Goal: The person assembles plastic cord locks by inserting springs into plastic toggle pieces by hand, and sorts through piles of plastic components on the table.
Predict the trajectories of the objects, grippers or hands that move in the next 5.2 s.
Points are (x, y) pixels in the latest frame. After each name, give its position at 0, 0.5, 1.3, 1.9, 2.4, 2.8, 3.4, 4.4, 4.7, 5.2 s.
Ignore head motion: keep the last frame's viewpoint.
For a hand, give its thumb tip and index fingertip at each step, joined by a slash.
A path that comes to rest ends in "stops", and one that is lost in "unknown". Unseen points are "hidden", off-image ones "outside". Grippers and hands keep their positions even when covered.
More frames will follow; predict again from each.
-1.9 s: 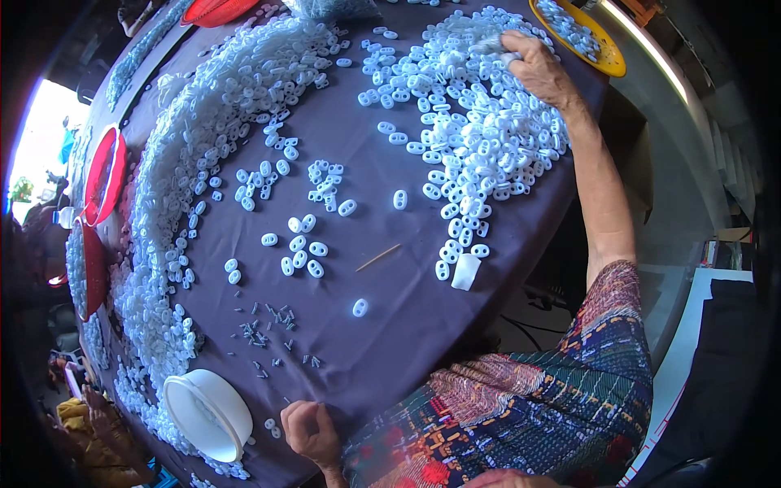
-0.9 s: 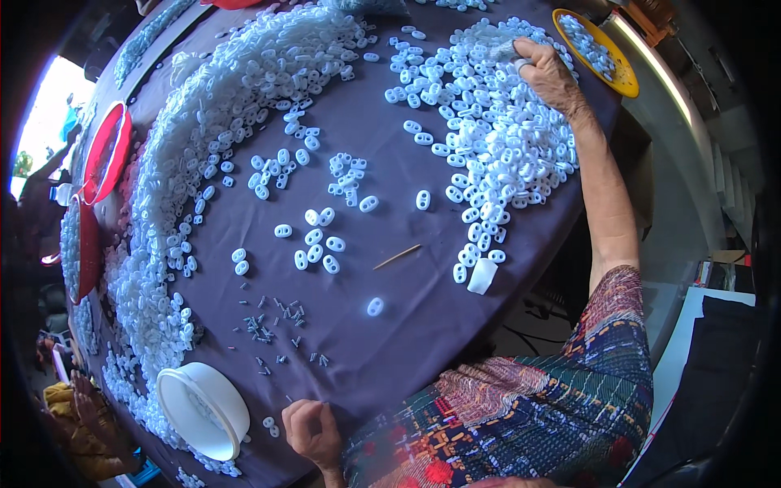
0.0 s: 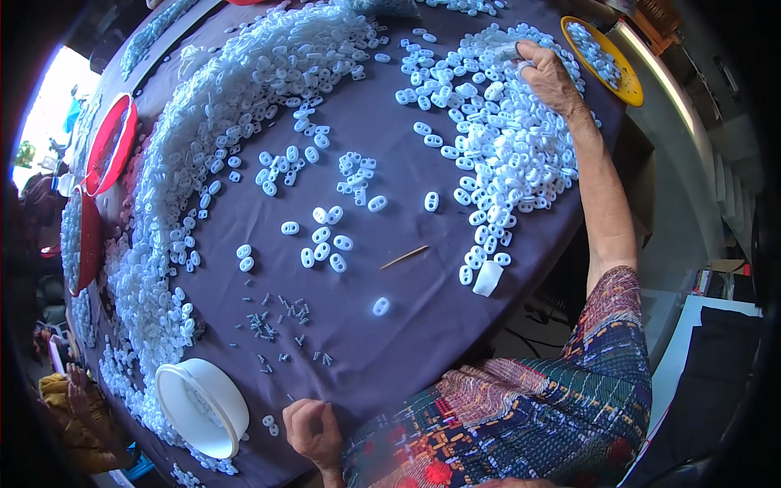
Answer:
right hand: (523, 67)/(506, 60) (522, 64)/(510, 60) (536, 66)/(535, 68) (496, 77)/(500, 70) (532, 82)/(527, 79) (536, 74)/(529, 69) (482, 85)/(481, 76) (475, 65)/(467, 59) (414, 68)/(414, 55) (448, 81)/(440, 71)

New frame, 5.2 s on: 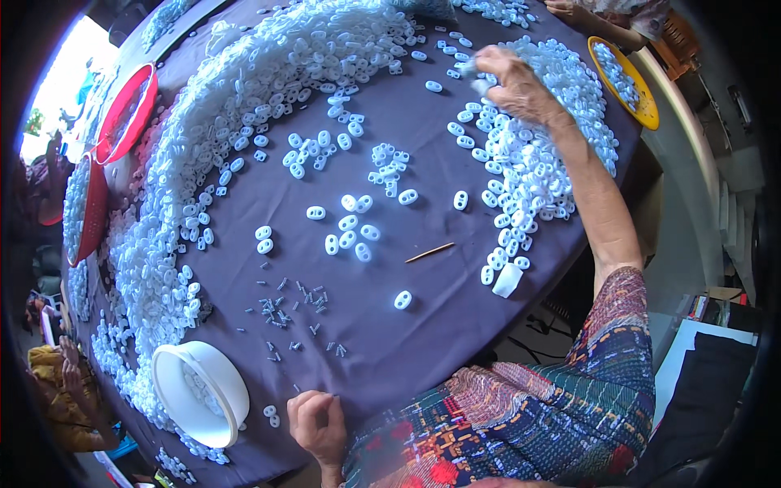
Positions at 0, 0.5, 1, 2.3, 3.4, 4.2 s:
right hand: (479, 86)/(472, 75) (503, 71)/(501, 62) (468, 61)/(465, 55) (403, 172)/(395, 134) (383, 184)/(366, 169) (392, 176)/(379, 152)

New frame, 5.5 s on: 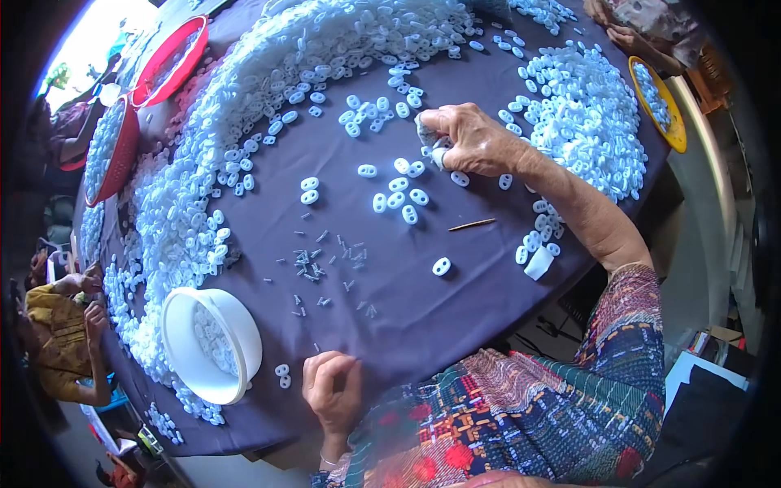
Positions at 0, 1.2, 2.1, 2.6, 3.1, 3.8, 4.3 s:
right hand: (445, 153)/(437, 137) (535, 54)/(530, 49) (584, 27)/(581, 26) (524, 137)/(509, 117) (399, 295)/(384, 284) (390, 301)/(383, 294) (548, 245)/(548, 228)

